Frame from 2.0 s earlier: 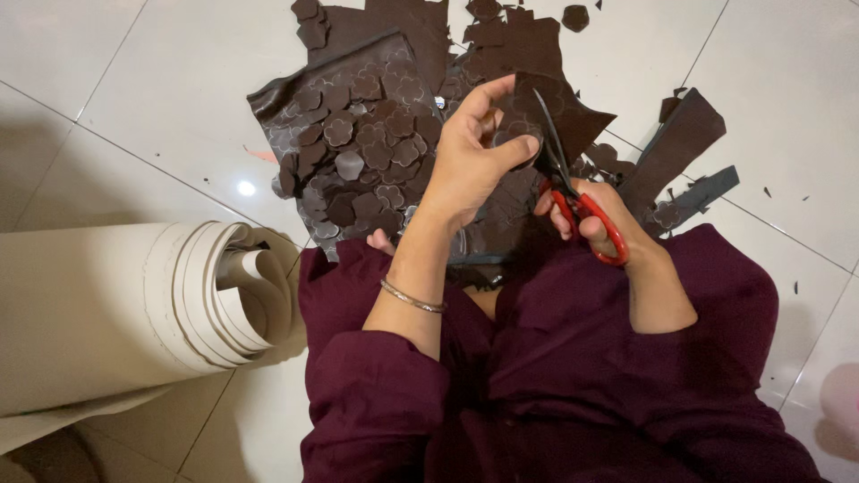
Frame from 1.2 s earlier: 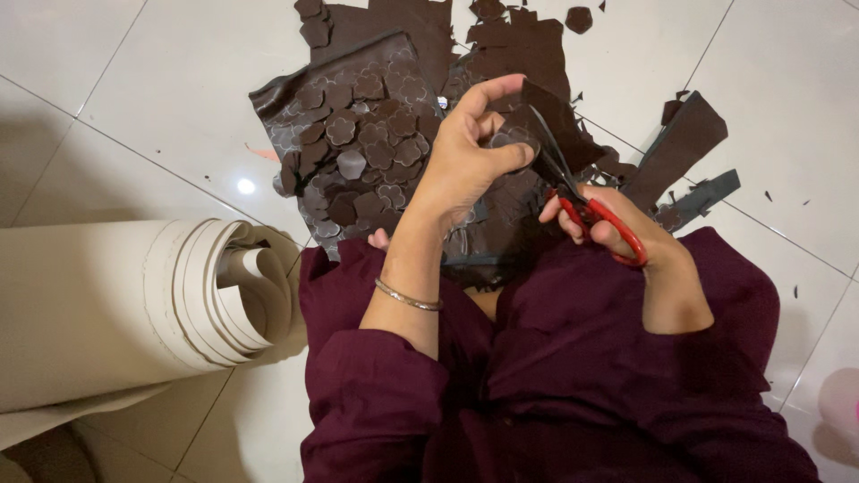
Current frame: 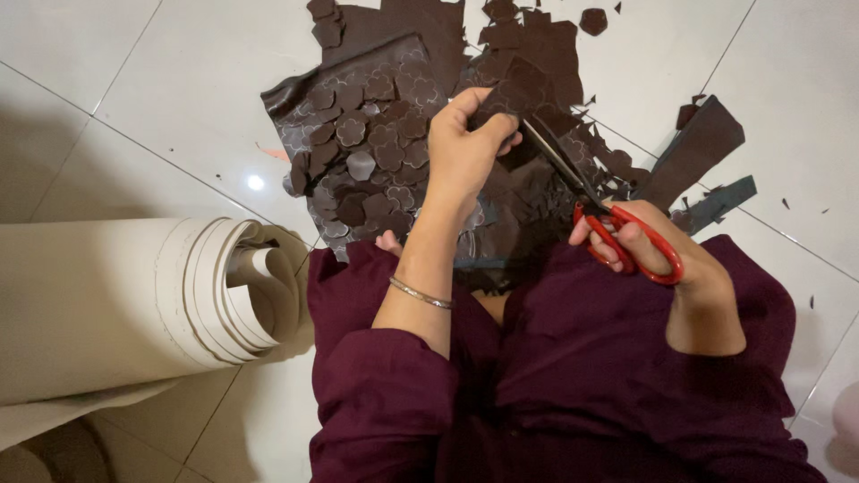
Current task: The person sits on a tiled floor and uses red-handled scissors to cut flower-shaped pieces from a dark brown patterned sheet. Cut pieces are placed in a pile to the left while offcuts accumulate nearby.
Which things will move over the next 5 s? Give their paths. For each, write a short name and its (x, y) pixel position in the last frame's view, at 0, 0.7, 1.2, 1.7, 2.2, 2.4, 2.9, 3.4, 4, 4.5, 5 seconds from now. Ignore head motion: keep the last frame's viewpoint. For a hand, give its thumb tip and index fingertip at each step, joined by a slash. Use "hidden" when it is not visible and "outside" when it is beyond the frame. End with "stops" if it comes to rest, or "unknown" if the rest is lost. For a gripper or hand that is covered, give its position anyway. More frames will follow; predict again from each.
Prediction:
red-handled scissors: (592, 205) (596, 206) (586, 204) (582, 199) (576, 203) (576, 204) (575, 202) (579, 201) (583, 196) (584, 197) (590, 180)
dark brown flower-shaped piece: (505, 115) (530, 141) (530, 143) (527, 143) (526, 145) (526, 146) (526, 144) (519, 148) (527, 144) (530, 154) (522, 130)
left hand: (513, 114)/(515, 100) (541, 149)/(533, 91) (545, 151)/(530, 88) (539, 150)/(524, 89) (539, 154)/(524, 92) (539, 154)/(525, 90) (539, 155)/(526, 83) (532, 161)/(522, 80) (523, 146)/(508, 72) (526, 156)/(514, 75) (513, 134)/(506, 91)
right hand: (632, 227)/(579, 242) (650, 234)/(579, 243) (637, 235)/(566, 240) (629, 235)/(578, 240) (616, 235)/(565, 238) (615, 233)/(567, 240) (616, 234)/(566, 240) (626, 231)/(580, 244) (625, 225)/(574, 234) (623, 224)/(579, 236) (578, 200)/(566, 212)

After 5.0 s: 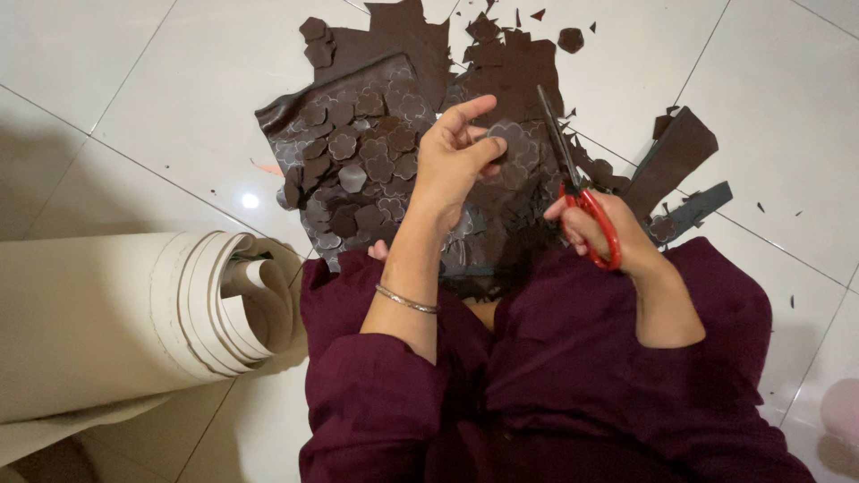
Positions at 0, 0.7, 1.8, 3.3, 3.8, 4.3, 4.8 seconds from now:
red-handled scissors: (574, 189) (568, 185) (545, 193) (552, 194) stops
dark brown flower-shaped piece: (507, 142) (501, 122) (520, 143) (524, 144) (526, 144) stops
left hand: (499, 146)/(490, 106) (496, 131)/(490, 121) (524, 154)/(514, 136) (530, 155)/(521, 140) (529, 154)/(521, 140) (521, 149)/(517, 131) (521, 150)/(521, 139)
right hand: (563, 208)/(553, 221) (548, 202)/(549, 206) (556, 223)/(515, 209) (583, 226)/(522, 224) (577, 227)/(527, 222) (580, 222)/(543, 229) (572, 220)/(526, 210)

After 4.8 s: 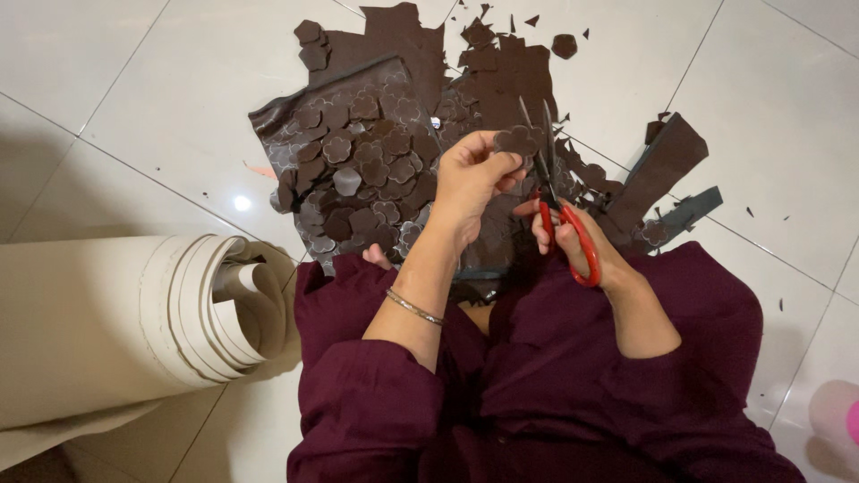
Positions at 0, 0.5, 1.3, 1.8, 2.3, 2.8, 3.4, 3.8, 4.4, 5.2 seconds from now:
red-handled scissors: (550, 196) (550, 197) (552, 196) (550, 196) (541, 202) (540, 204) (562, 159) (551, 171) (532, 193) (532, 188)
dark brown flower-shaped piece: (518, 142) (520, 146) (516, 142) (511, 142) (501, 132) (486, 121) (476, 114) (476, 121) (486, 122) (493, 125)
left hand: (515, 155)/(515, 144) (518, 160)/(521, 147) (513, 153)/(518, 145) (508, 156)/(512, 145) (503, 149)/(498, 124) (483, 132)/(477, 116) (473, 116)/(468, 102) (473, 118)/(473, 104) (493, 122)/(483, 95) (501, 130)/(485, 99)
right hand: (566, 225)/(520, 214) (570, 226)/(522, 219) (576, 228)/(541, 234) (575, 222)/(544, 239) (527, 231)/(540, 219) (543, 220)/(552, 206) (559, 191)/(549, 181) (545, 218)/(538, 184) (533, 244)/(522, 203) (553, 235)/(522, 205)

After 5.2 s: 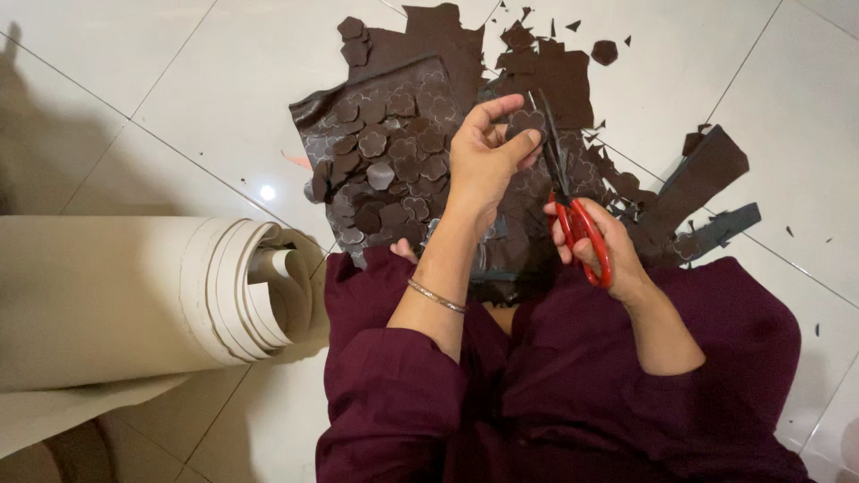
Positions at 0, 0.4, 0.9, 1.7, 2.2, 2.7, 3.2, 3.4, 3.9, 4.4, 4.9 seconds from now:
red-handled scissors: (562, 193) (562, 195) (564, 196) (566, 198) (627, 162) (652, 158) (642, 162) (638, 163) (622, 165) (625, 164) (594, 177)
dark brown flower-shaped piece: (526, 129) (526, 131) (526, 137) (527, 138) (391, 125) (400, 103) stops
dark brown flower-patterned sheet: hidden hidden hidden hidden (517, 209) (517, 209) (524, 206) (527, 202) (581, 183) (579, 179) (525, 117)
left hand: (535, 133)/(520, 101) (537, 135)/(515, 101) (537, 140)/(519, 105) (535, 143)/(518, 108) (412, 113)/(372, 109) (515, 184)/(522, 157) (515, 192)/(521, 174) (512, 194)/(512, 168) (574, 201)/(572, 163) (548, 142)/(545, 158) (498, 112)/(499, 113)
right hand: (582, 242)/(550, 210) (583, 243)/(548, 210) (569, 220)/(552, 214) (572, 217)/(557, 221) (675, 179)/(595, 186) (698, 178)/(613, 184) (657, 183)/(605, 183) (631, 184)/(603, 182) (582, 196)/(597, 182) (590, 214)/(605, 185) (599, 219)/(574, 193)

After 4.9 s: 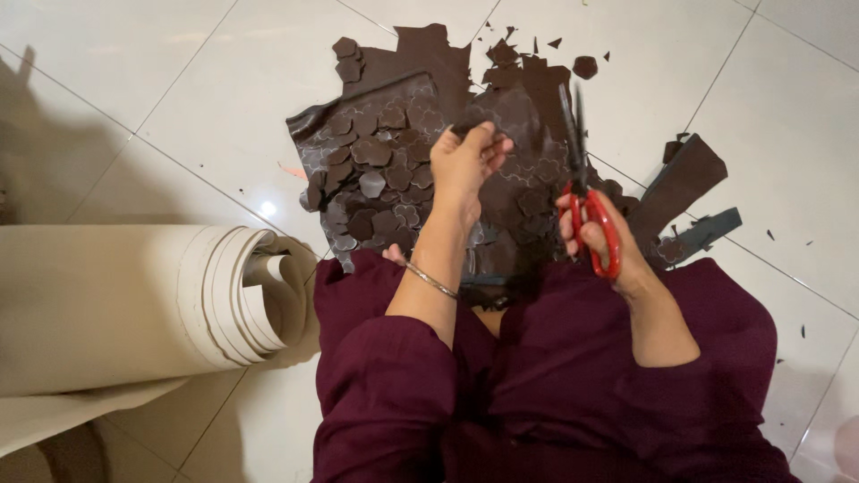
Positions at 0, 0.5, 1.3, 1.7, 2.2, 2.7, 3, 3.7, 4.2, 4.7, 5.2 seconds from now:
red-handled scissors: (580, 185) (546, 211) (556, 202) (557, 202) (559, 201) (563, 201) (564, 203) (569, 207) (573, 208) (569, 208) (576, 196)
dark brown flower-patterned sheet: (509, 127) (509, 122) (554, 145) (557, 144) (559, 142) (556, 141) (552, 143) (562, 152) (533, 211) stops
left hand: (487, 125)/(488, 126) (493, 118)/(491, 120) (532, 143)/(530, 146) (533, 143)/(530, 146) (533, 143)/(533, 147) (533, 142)/(534, 145) (531, 143)/(531, 146) (539, 154)/(538, 157) (535, 151)/(532, 158) stops
right hand: (585, 225)/(562, 202) (559, 247)/(534, 226) (573, 243)/(541, 221) (578, 246)/(543, 225) (580, 244)/(548, 226) (578, 240)/(553, 228) (580, 240)/(555, 233) (594, 243)/(558, 232) (596, 236)/(566, 237) (607, 241)/(556, 233) (595, 239)/(558, 215)

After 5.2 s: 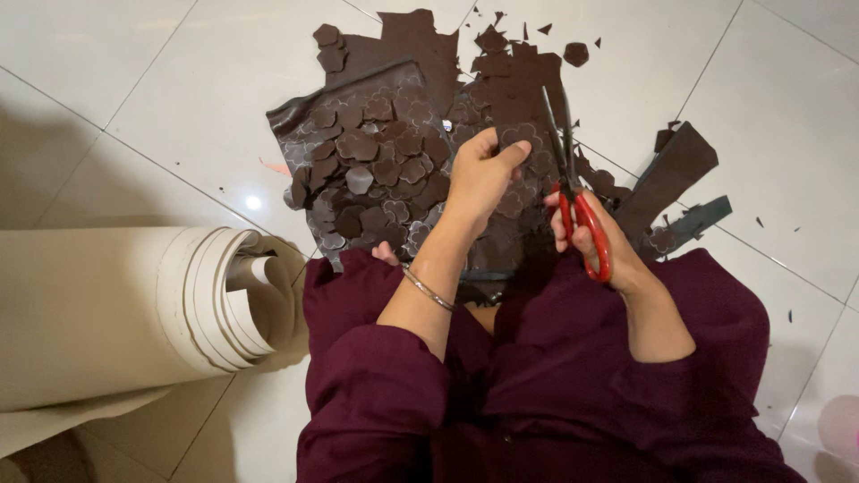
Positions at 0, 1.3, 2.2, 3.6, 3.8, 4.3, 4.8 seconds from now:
red-handled scissors: (568, 186) (561, 201) (565, 200) (561, 204) (561, 204) (568, 204) (569, 203)
left hand: (526, 144)/(524, 154) (530, 160)/(521, 172) (535, 157)/(526, 170) (535, 156)/(533, 161) (536, 154)/(532, 160) (533, 152)/(532, 154) (528, 146)/(523, 155)
right hand: (587, 231)/(549, 205) (592, 243)/(540, 221) (585, 239)/(553, 229) (593, 250)/(545, 227) (592, 248)/(547, 228) (603, 248)/(557, 234) (605, 246)/(562, 236)

